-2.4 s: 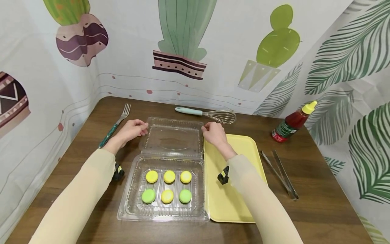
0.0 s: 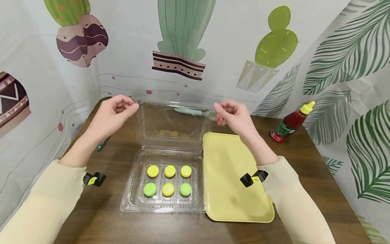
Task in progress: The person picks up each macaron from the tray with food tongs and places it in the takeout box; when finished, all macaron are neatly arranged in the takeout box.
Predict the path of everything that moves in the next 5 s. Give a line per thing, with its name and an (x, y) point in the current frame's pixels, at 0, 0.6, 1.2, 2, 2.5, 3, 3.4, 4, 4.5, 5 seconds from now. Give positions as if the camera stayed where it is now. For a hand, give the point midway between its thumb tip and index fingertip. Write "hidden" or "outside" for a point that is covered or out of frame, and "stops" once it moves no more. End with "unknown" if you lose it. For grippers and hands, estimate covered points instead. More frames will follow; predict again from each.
clear plastic hinged takeout box: (169, 156) (168, 169) (167, 177) stops
left hand: (136, 106) (123, 137) (121, 188) (126, 207) (124, 204) (125, 207) stops
right hand: (216, 109) (220, 144) (216, 189) (208, 206) (209, 205) (208, 209) (206, 211) stops

